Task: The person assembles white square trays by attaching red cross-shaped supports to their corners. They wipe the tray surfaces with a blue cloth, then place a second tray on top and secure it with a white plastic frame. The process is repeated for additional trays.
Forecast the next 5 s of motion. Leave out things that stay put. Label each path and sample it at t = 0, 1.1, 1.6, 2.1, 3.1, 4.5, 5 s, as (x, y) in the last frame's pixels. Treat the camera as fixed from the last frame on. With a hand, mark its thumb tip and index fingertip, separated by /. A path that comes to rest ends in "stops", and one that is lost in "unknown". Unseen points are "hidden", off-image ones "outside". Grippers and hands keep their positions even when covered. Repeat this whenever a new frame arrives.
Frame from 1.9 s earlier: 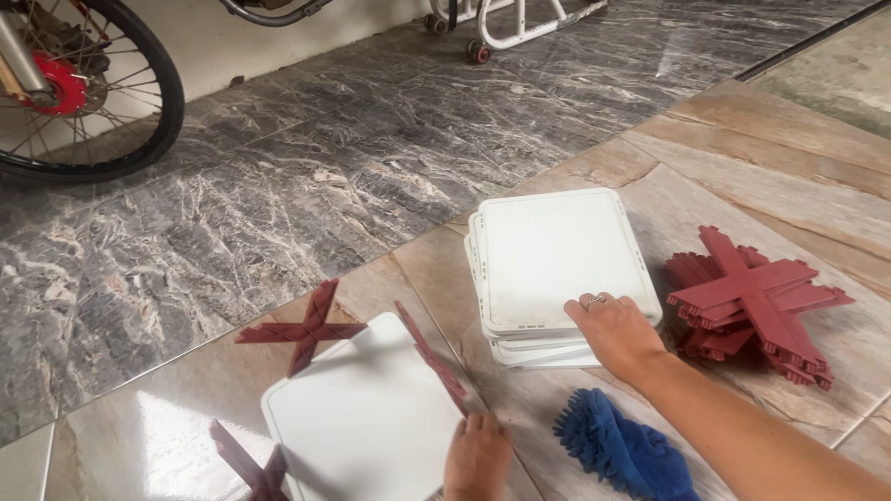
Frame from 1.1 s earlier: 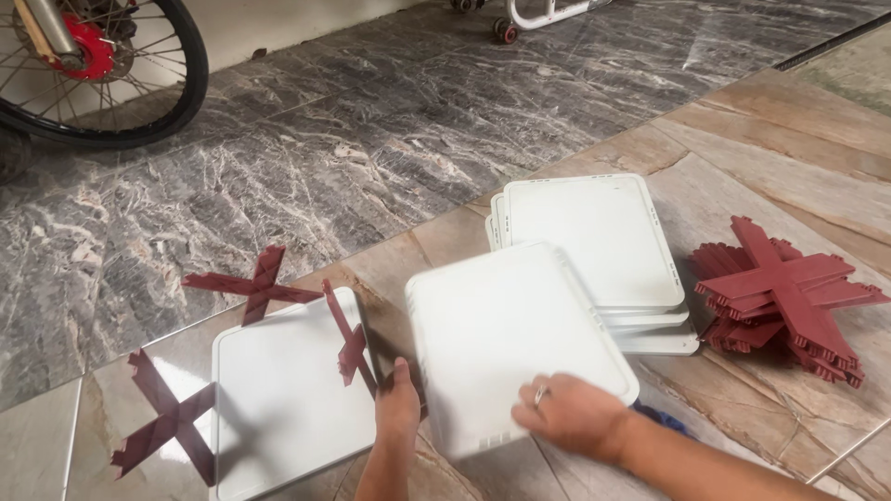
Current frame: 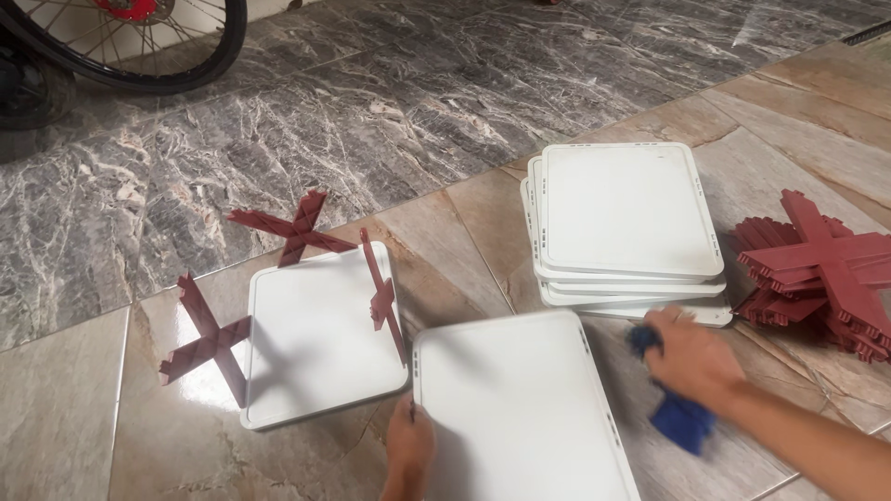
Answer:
white square tray: (518, 417) (541, 428) (541, 392) (541, 390) (537, 418) (540, 410) (531, 398)
blue cleaning cloth: (672, 392) (604, 365) (480, 317) (482, 354) (506, 460) (520, 443) (511, 338)
left hand: (413, 403)/(413, 389) (443, 399)/(444, 361) (456, 367)/(449, 335) (443, 366)/(440, 353) (444, 354)/(443, 349) (446, 346)/(443, 343) (441, 361)/(439, 345)
right hand: (654, 350)/(651, 330) (593, 387)/(596, 343) (474, 352)/(466, 314) (485, 396)/(460, 364) outside (538, 432)/(523, 414) (487, 379)/(468, 344)

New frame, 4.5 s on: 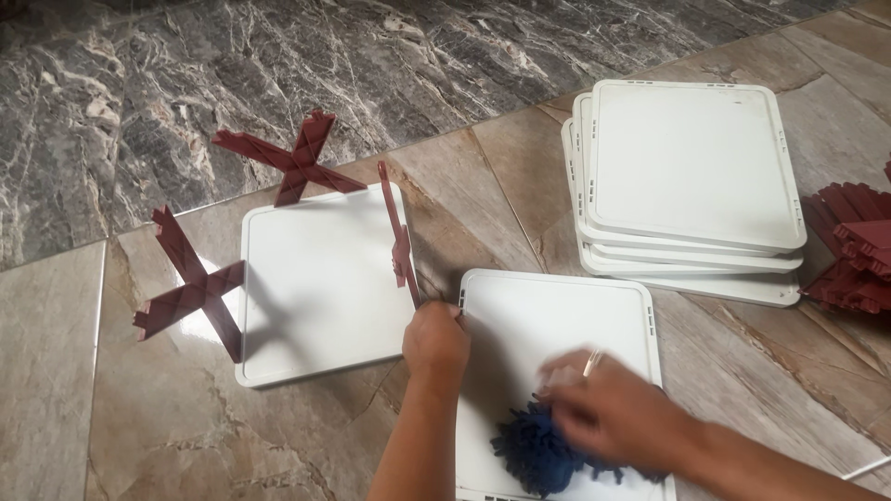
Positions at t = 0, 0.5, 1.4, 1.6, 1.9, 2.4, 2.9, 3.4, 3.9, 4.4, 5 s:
white square tray: (560, 390) (554, 379) (547, 379) (546, 380) (547, 380) (494, 365) (496, 361) (490, 362) (494, 362) stops
blue cleaning cloth: (557, 448) (551, 332) (607, 319) (616, 321) (644, 329) (578, 289) (603, 340) (633, 434) (628, 478) (586, 470) (497, 481)
left hand: (459, 315)/(454, 311) (453, 332)/(451, 313) (453, 325)/(445, 314) (453, 324)/(444, 314) (453, 326)/(441, 315) (395, 328)/(385, 322) (398, 323)/(385, 308) (397, 322)/(382, 301) (397, 320)/(383, 306) (396, 329)/(391, 323) (397, 329)/(393, 327)
right hand: (563, 420)/(546, 398) (505, 355)/(484, 314) (567, 326)/(550, 285) (582, 333)/(567, 289) (600, 335)/(591, 290) (548, 300)/(538, 260) (566, 353)/(558, 315) (601, 449)/(580, 407) (594, 493)/(567, 451) (539, 495)/(504, 458) outside/(407, 484)

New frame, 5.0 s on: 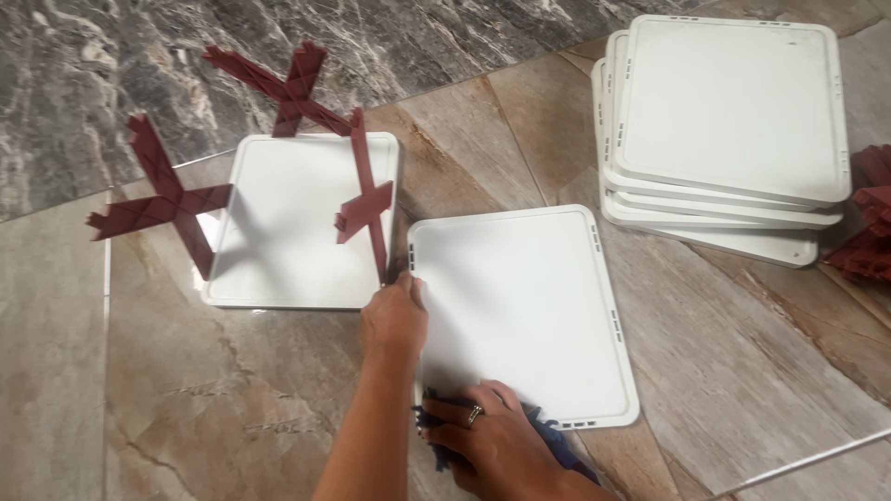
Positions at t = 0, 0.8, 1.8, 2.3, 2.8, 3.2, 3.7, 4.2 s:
blue cleaning cloth: (518, 434) (511, 421) (545, 443) (531, 406) (575, 411) (651, 387) (545, 381) (514, 315)
left hand: (415, 282)/(410, 281) (417, 282)/(412, 280) (416, 282)/(409, 272) (419, 285)/(412, 276) (414, 284)/(408, 280) (414, 283)/(406, 277) (412, 288)/(409, 266) (408, 300)/(410, 274)
right hand: (457, 470)/(426, 434) (483, 386)/(460, 359) (530, 422)/(503, 396) (449, 436)/(424, 408) (533, 453)/(488, 430) (627, 374)/(601, 360) (504, 439)/(481, 417) (458, 346)/(437, 316)

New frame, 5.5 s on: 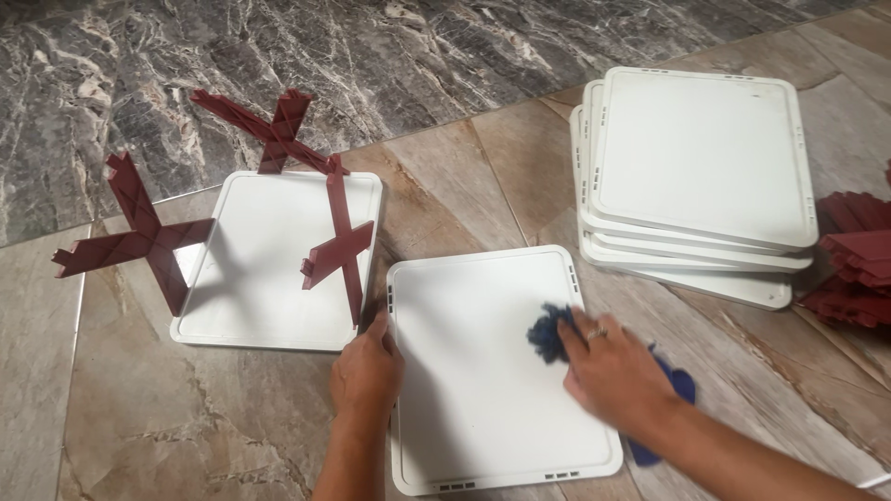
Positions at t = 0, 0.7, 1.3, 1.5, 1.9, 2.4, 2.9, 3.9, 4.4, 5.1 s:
white square tray: (498, 365) (504, 375) (494, 328) (492, 320) (482, 298) (494, 303) stops
blue cleaning cloth: (613, 376) (584, 488) (648, 421) (624, 396) (616, 373) (579, 380) (529, 420) (607, 362) (550, 396) (577, 438)
left hand: (385, 337)/(383, 312) (407, 333)/(383, 317) (400, 323)/(387, 318) (398, 316)/(388, 317) stops
right hand: (573, 370)/(564, 320) (602, 483)/(581, 464) (636, 359)/(611, 341) (619, 342)/(616, 314) (580, 330)/(588, 287) (504, 370)/(505, 318) (462, 437)/(434, 392) (607, 332)/(580, 301) (536, 401)/(515, 362) (588, 434)/(556, 430)

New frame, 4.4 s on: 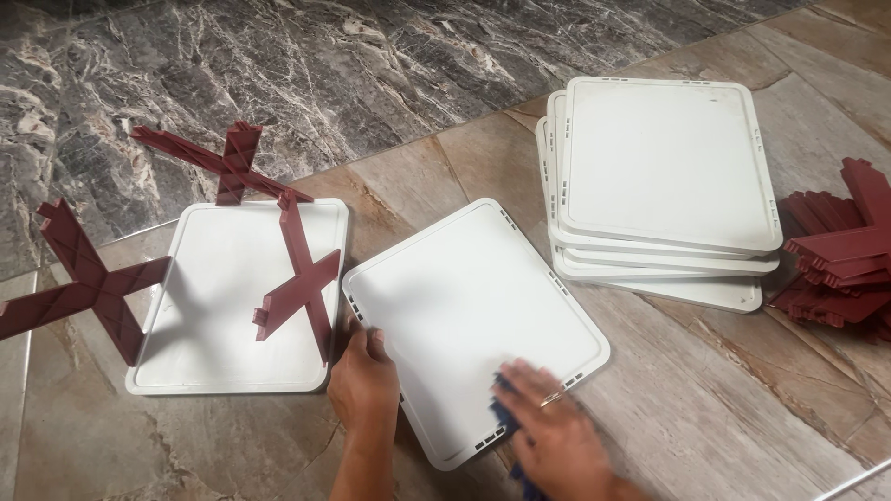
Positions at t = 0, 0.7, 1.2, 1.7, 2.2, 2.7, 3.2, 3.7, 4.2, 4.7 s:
white square tray: (475, 328) (474, 327) (473, 334) (466, 332) (474, 339) (487, 346) (522, 285) (560, 182) (595, 158) (560, 167)
blue cleaning cloth: (532, 431) (563, 476) (588, 286) (625, 341) (749, 424) stops
white tray with red cross supports: (241, 296) (241, 296) (241, 296) (241, 296) (241, 296) (241, 296) (241, 296) (275, 308) (400, 334) (403, 337)
left hand: (375, 335)/(371, 338) (373, 336)/(366, 331) (375, 340)/(359, 327) (372, 345)/(359, 335) (370, 352)/(366, 353) (369, 378)/(373, 369) (350, 351)/(335, 350) (356, 281)/(347, 281) (514, 294)/(503, 293) (403, 173)/(374, 127)
right hand: (522, 425)/(498, 385) (577, 456)/(544, 455) (545, 296)/(516, 268) (587, 360)/(555, 336) (624, 344)/(614, 310) (582, 324)/(590, 334) (619, 219)/(630, 232) (680, 137)/(682, 156) (714, 177)/(703, 185) (669, 167)/(658, 170)

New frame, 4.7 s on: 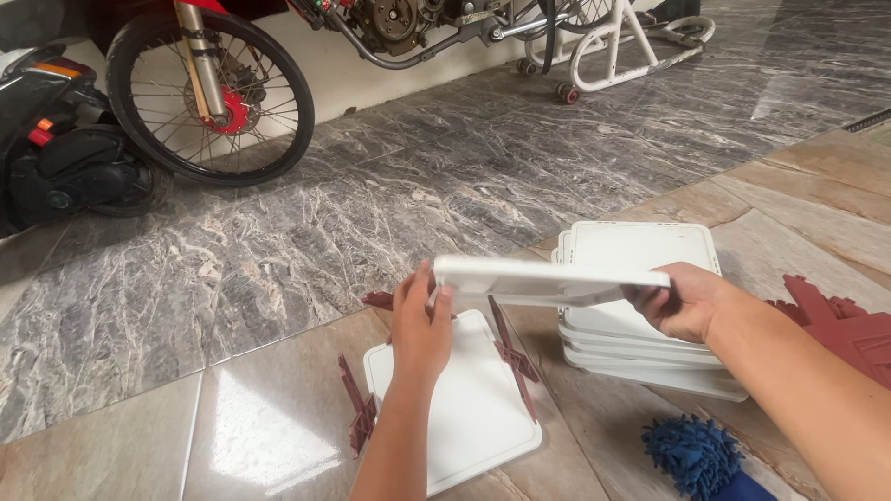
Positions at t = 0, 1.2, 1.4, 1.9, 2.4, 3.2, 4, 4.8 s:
white square tray: (550, 280) (456, 238) (446, 228) (421, 208) (453, 212) (514, 177) (479, 259) (488, 335)
white tray with red cross supports: (452, 401) (452, 401) (452, 401) (452, 401) (452, 401) (449, 400) (454, 410) (423, 441)
left hand: (443, 290)/(424, 262) (341, 261)/(346, 257) (337, 266)/(341, 264) (326, 278)/(344, 282) (362, 294)/(368, 277) (361, 366)/(346, 347) (390, 341)/(393, 324) (376, 369)/(389, 367)
right hand: (636, 275)/(629, 278) (571, 182)/(545, 223) (564, 180)/(550, 213) (530, 195)/(529, 171) (559, 174)/(557, 156) (606, 169)/(611, 158) (565, 220)/(562, 209) (554, 274)/(549, 270)

